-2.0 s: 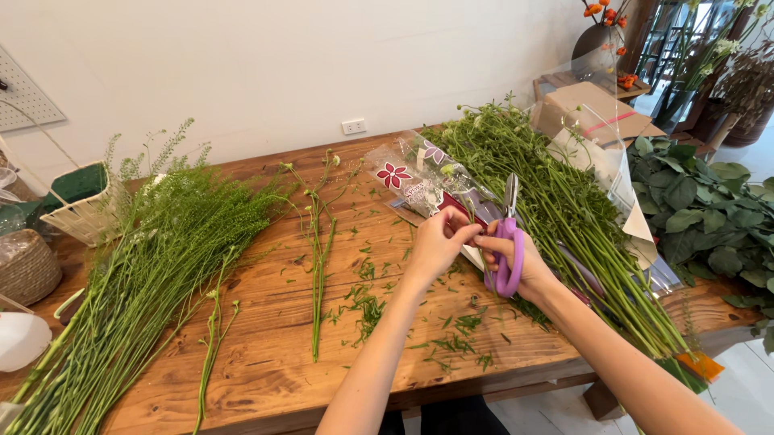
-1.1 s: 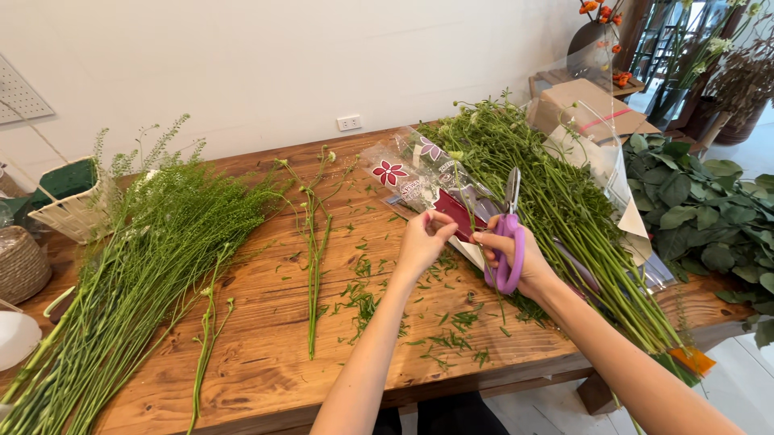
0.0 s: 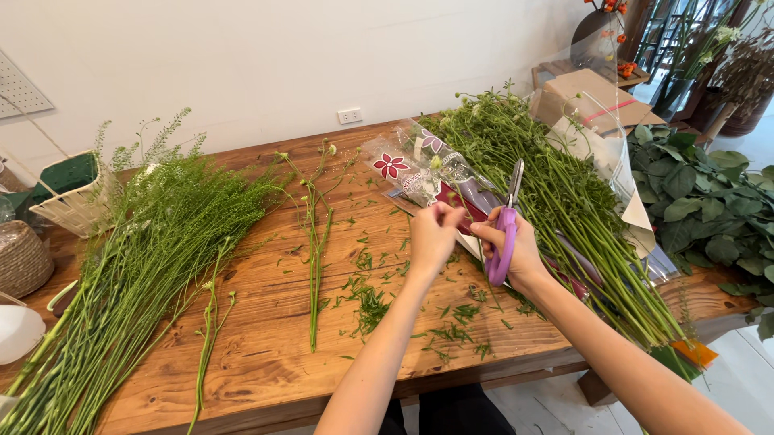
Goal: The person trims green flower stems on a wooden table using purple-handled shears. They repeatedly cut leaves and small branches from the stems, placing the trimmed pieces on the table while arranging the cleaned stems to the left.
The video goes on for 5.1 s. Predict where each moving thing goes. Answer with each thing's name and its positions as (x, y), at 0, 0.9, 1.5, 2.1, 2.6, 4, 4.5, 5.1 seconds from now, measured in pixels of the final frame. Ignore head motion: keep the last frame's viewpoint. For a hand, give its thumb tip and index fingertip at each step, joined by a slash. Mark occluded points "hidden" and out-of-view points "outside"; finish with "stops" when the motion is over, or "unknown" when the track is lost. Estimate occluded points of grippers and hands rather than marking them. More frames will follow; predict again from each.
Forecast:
purple-handled shears: (508, 226) (503, 230) (503, 232) (466, 243) (440, 297) (445, 313) (449, 312) (552, 254)
short thin stem with a pale bud: (472, 217) (465, 227) (470, 224) (422, 252) (372, 222) (167, 350) (195, 348) (206, 340)
left hand: (465, 211)/(464, 219) (442, 199)/(441, 218) (430, 218)/(430, 212) (427, 243)/(423, 242) (388, 226)/(384, 228) (195, 365)/(193, 363) (204, 350)/(201, 346) (411, 234)/(414, 230)
right hand: (472, 227)/(489, 219) (467, 234)/(484, 225) (467, 236)/(484, 226) (443, 225)/(446, 239) (427, 264)/(422, 307) (412, 317)/(432, 312) (419, 314)/(432, 312) (546, 266)/(551, 251)

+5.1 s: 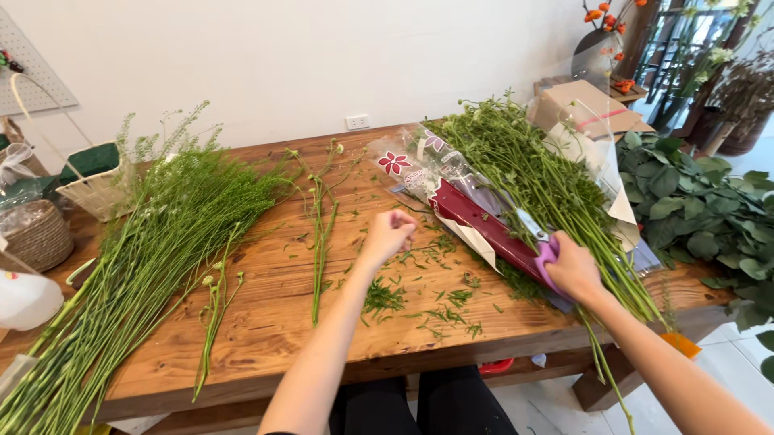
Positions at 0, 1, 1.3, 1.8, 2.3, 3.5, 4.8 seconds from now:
purple-handled shears: (545, 251) (559, 220) (547, 215) (537, 200) (516, 197) (493, 286) (541, 255)
long branching flower stem: (556, 260) (521, 219) (513, 221) (507, 215) (489, 211) (438, 184) (500, 240)
left hand: (411, 226)/(415, 222) (523, 182)/(512, 202) (515, 201)/(511, 209) (501, 226)/(492, 232) (503, 236)/(497, 237) (449, 184)/(447, 185) (473, 215)/(456, 211)
right hand: (540, 263)/(545, 248) (524, 218)/(540, 208) (516, 211)/(531, 203) (504, 198)/(524, 191) (482, 201)/(500, 194) (490, 246)/(474, 299) (508, 261)/(522, 249)

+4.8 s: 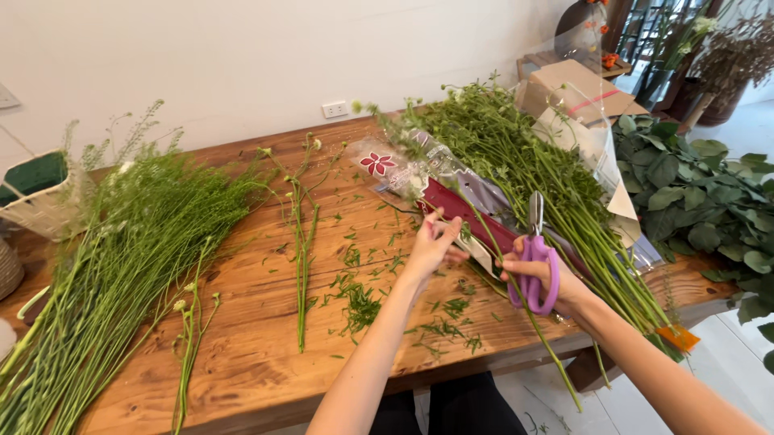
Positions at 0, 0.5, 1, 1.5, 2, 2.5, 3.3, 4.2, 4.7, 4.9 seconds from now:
purple-handled shears: (535, 256) (535, 273) (530, 277) (539, 272) (521, 276) (532, 278) (542, 287) (480, 275) (483, 255) (479, 231)
long branching flower stem: (491, 242) (496, 259) (492, 264) (503, 270) (488, 272) (496, 271) (502, 284) (470, 275) (469, 270) (470, 268)
left hand: (461, 217)/(442, 210) (474, 241)/(470, 256) (459, 236)/(463, 259) (430, 234)/(422, 227) (464, 261)/(451, 261) (415, 243)/(407, 249) (436, 248)/(440, 249) (450, 248)/(452, 248) (448, 246)/(453, 247) (448, 246)/(448, 242)
right hand: (501, 264)/(514, 249) (509, 277)/(518, 264) (500, 282)/(511, 268) (507, 285)/(518, 268) (490, 291)/(502, 274) (498, 293)/(510, 275) (514, 302)/(520, 286) (465, 286)/(467, 266) (454, 266)/(467, 248) (454, 242)/(466, 224)

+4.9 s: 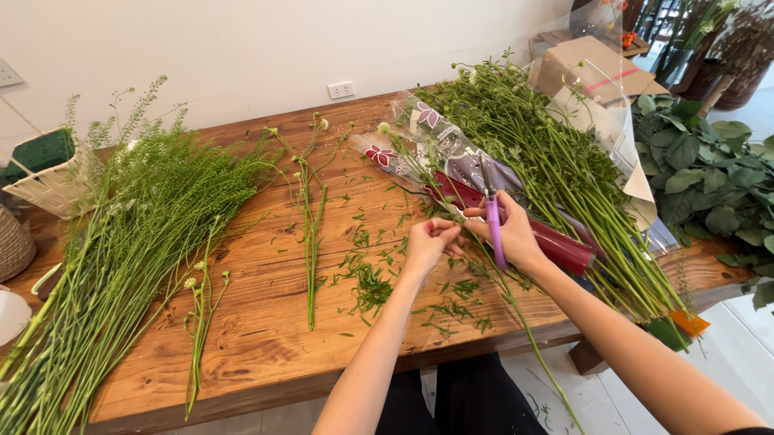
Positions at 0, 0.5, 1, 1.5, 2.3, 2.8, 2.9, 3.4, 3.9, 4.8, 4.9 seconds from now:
purple-handled shears: (492, 214) (481, 212) (482, 217) (503, 241) (513, 212) (499, 208) (493, 208) (502, 225) (509, 196) (518, 190) (509, 195)
long branching flower stem: (481, 251) (478, 246) (479, 248) (479, 256) (485, 225) (476, 225) (472, 226) (474, 230) (480, 218) (497, 217) (490, 223)
left hand: (460, 229)/(459, 226) (458, 232)/(457, 221) (441, 213)/(448, 221) (408, 223)/(409, 219) (476, 181)/(470, 185) (457, 173)/(457, 187) (452, 173)/(454, 188) (395, 132)/(397, 138) (448, 142)/(449, 145) (426, 186)/(412, 172) (411, 173)/(410, 166)
right hand: (467, 224)/(479, 206) (453, 226)/(465, 213) (454, 226)/(467, 214) (481, 258)/(495, 247) (478, 220)/(489, 210) (467, 217)/(479, 203) (460, 217)/(473, 203) (470, 243)/(478, 227) (472, 201)/(485, 192) (484, 201)/(498, 186) (477, 210)/(490, 194)

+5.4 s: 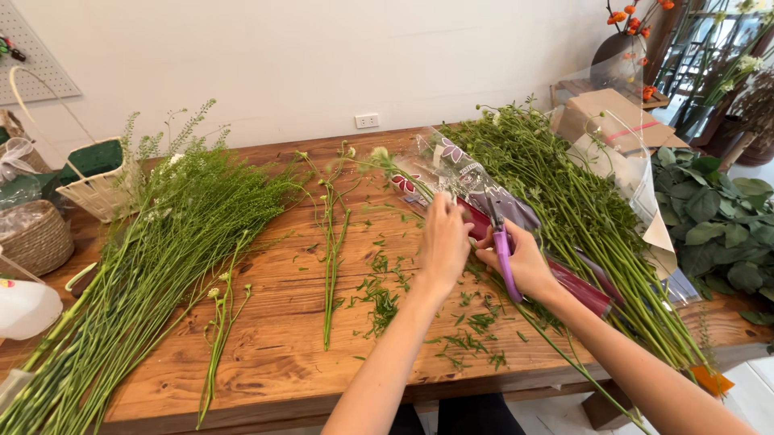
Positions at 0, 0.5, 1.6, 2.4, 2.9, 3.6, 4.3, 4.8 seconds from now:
purple-handled shears: (502, 245) (490, 235) (485, 251) (483, 263) (479, 262) (486, 260) (500, 259) (497, 261)
long branching flower stem: (486, 263) (466, 250) (472, 264) (476, 268) (474, 274) (484, 272) (493, 288) (491, 291)
left hand: (471, 228)/(462, 215) (455, 239)/(460, 235) (430, 229)/(430, 247) (448, 245)/(432, 240) (440, 235)/(430, 240) (447, 233)/(429, 221) (362, 216)/(362, 217) (422, 224)/(414, 234)
right hand: (475, 256)/(485, 242) (458, 246)/(469, 235) (458, 273)/(469, 258) (459, 284)/(469, 267) (452, 281)/(463, 269) (461, 282)/(472, 266) (474, 280)/(482, 265) (472, 283)/(480, 268)

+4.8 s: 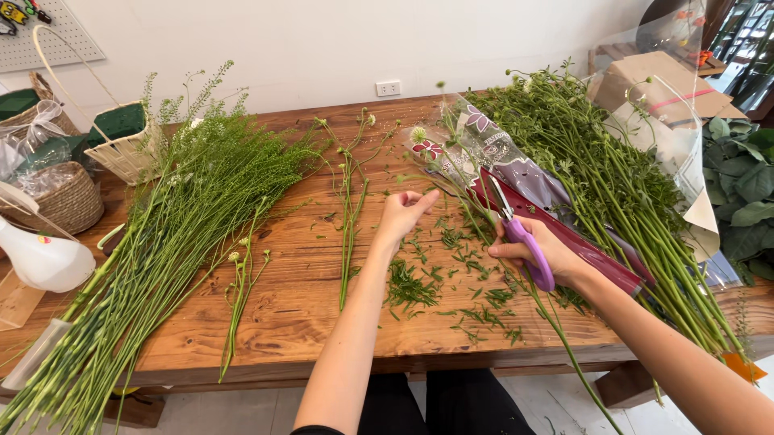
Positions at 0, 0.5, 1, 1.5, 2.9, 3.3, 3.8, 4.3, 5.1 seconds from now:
purple-handled shears: (518, 233) (515, 250) (522, 264) (528, 240) (530, 260) (525, 258) (529, 258) (522, 263) (536, 261)
long branching flower stem: (509, 263) (507, 273) (513, 288) (510, 263) (515, 282) (514, 285) (518, 282) (516, 282) (528, 283)
left hand: (440, 193)/(432, 203) (398, 197)/(394, 199) (411, 195)/(392, 193) (407, 204)/(394, 199) (431, 204)/(415, 199) (413, 227)/(402, 222) (412, 227)/(402, 238) (410, 212)/(409, 214) (431, 199)/(424, 199)
right hand: (489, 255)/(499, 240) (489, 271)/(496, 254) (490, 291)/(496, 272) (497, 248)/(506, 245) (499, 275)/(508, 267) (497, 274)/(506, 266) (502, 274)/(510, 266) (496, 278)/(504, 269) (507, 276)/(517, 266)

